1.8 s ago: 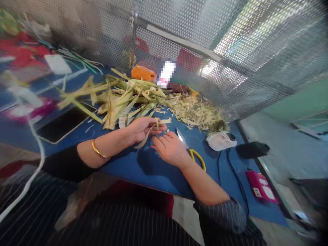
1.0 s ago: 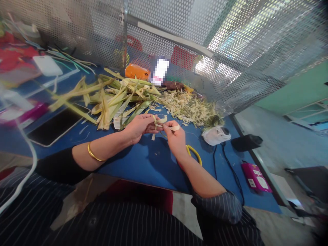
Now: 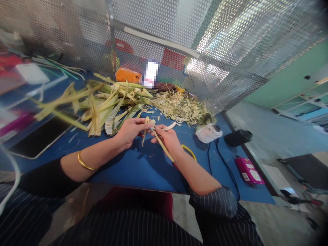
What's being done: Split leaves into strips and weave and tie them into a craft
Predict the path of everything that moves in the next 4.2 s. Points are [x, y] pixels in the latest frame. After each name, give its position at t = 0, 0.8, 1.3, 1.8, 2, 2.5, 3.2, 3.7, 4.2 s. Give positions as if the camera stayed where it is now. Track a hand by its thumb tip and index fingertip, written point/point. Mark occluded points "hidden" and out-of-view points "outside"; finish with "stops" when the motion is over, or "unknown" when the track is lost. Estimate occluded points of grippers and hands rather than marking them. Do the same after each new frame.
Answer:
woven pale leaf strip craft: [151, 125] [156, 127] [157, 130] [153, 128] [154, 128] [154, 129] [153, 131] [153, 130] [156, 130]
left hand: [155, 125]/[153, 125] [158, 131]/[157, 134] [159, 135]/[157, 138] [153, 125]/[153, 127] [154, 127]/[154, 129] [154, 130]/[154, 130] [155, 130]/[154, 130] stops
right hand: [154, 125]/[155, 129] [162, 124]/[156, 125] [159, 124]/[156, 131] [165, 130]/[157, 129] [162, 128]/[159, 128] stops

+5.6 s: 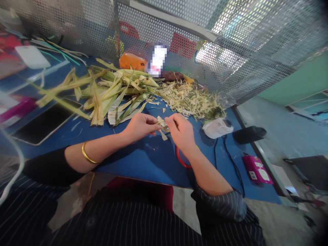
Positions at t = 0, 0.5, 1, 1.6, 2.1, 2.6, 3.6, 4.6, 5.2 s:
woven pale leaf strip craft: [162, 125] [163, 136] [164, 139] [159, 126] [158, 124] [154, 117] [155, 116] [160, 121] [162, 124]
left hand: [162, 127]/[161, 130] [161, 137]/[162, 140] [165, 144]/[162, 147] [167, 129]/[160, 132] [165, 125]/[158, 128] [162, 114]/[157, 119] [161, 114]/[159, 113] [164, 127]/[159, 129] [166, 135]/[163, 141]
right hand: [166, 118]/[168, 126] [162, 122]/[164, 127] [180, 108]/[177, 116] [166, 119]/[165, 117] [170, 118]/[166, 117] [148, 128]/[148, 133] [150, 136]/[149, 141] [172, 117]/[170, 116] [161, 124]/[163, 128]

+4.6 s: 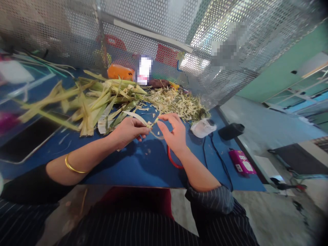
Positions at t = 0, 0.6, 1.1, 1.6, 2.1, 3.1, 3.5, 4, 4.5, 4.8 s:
woven pale leaf strip craft: [149, 126] [151, 129] [150, 129] [150, 133] [151, 131] [148, 124] [147, 122] [147, 124] [153, 131] [153, 133]
left hand: [153, 131]/[149, 134] [156, 139]/[154, 145] [152, 138]/[153, 145] [153, 138]/[152, 143] [155, 132]/[150, 137] [153, 123]/[153, 121] [148, 121]/[150, 119] [151, 124]/[149, 127] [156, 128]/[152, 137] [156, 133]/[154, 139]
right hand: [159, 122]/[158, 121] [150, 129]/[153, 133] [148, 129]/[152, 133] [152, 126]/[150, 128] [158, 124]/[158, 128] [148, 134]/[148, 138] [154, 127]/[156, 129] [150, 132]/[152, 137] [155, 125]/[155, 129] [155, 126]/[158, 131]

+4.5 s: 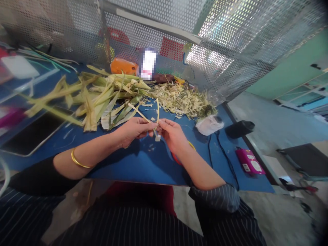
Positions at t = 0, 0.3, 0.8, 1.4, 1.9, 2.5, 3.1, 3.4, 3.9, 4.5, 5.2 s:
woven pale leaf strip craft: [156, 127] [156, 130] [153, 132] [159, 135] [158, 134] [152, 120] [151, 119] [151, 121] [150, 122] [155, 129] [154, 134]
left hand: [159, 125]/[155, 134] [160, 130]/[158, 136] [160, 139]/[156, 145] [164, 135]/[160, 144] [163, 137]/[159, 145] [158, 121]/[158, 120] [154, 119]/[154, 117] [155, 120]/[156, 122] [153, 120]/[154, 121] [159, 131]/[157, 136] [159, 137]/[156, 144]
right hand: [159, 121]/[158, 125] [159, 122]/[162, 127] [152, 127]/[155, 130] [157, 122]/[160, 126] [159, 121]/[159, 125] [151, 127]/[151, 133] [159, 125]/[159, 125] [155, 125]/[156, 126] [154, 127]/[154, 134] [157, 123]/[158, 127] [157, 123]/[158, 122]

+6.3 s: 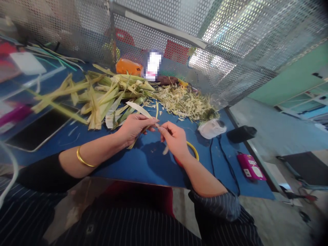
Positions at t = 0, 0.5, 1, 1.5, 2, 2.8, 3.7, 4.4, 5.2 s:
woven pale leaf strip craft: [155, 123] [155, 122] [159, 126] [158, 121] [159, 119] [164, 124] [157, 125] [157, 127] [159, 144]
left hand: [160, 121]/[159, 125] [158, 119]/[157, 122] [160, 125]/[161, 128] [159, 120]/[162, 123] [160, 119]/[164, 121] [157, 113]/[162, 116] [158, 123]/[159, 121] [160, 124]/[160, 125] [168, 146]/[164, 152]
right hand: [158, 128]/[160, 134] [164, 124]/[161, 130] [159, 128]/[159, 133] [169, 120]/[162, 126] [169, 123]/[167, 125] [166, 127]/[163, 136] [158, 131]/[161, 139] [165, 127]/[163, 122] [157, 129]/[159, 131]

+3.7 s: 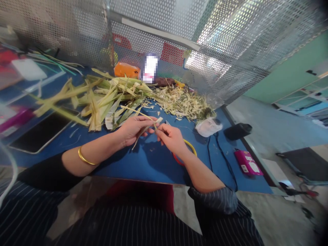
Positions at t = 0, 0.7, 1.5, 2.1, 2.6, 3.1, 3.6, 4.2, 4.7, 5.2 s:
woven pale leaf strip craft: [155, 124] [155, 126] [158, 143] [150, 127] [151, 128] [156, 127] [159, 126] [152, 123] [153, 126] [160, 127]
left hand: [156, 122]/[157, 120] [158, 124]/[158, 125] [166, 145]/[163, 151] [154, 121]/[156, 124] [159, 123]/[161, 127] [155, 123]/[159, 125] [159, 131]/[163, 125] [155, 121]/[154, 120] [157, 126]/[157, 124] [162, 130]/[161, 134]
right hand: [156, 131]/[159, 138] [162, 126]/[160, 121] [155, 128]/[157, 130] [149, 142]/[149, 141] [148, 138]/[145, 139] [160, 126]/[159, 130] [160, 126]/[159, 128] [152, 137]/[146, 133] [155, 135]/[150, 134] [161, 126]/[162, 128]

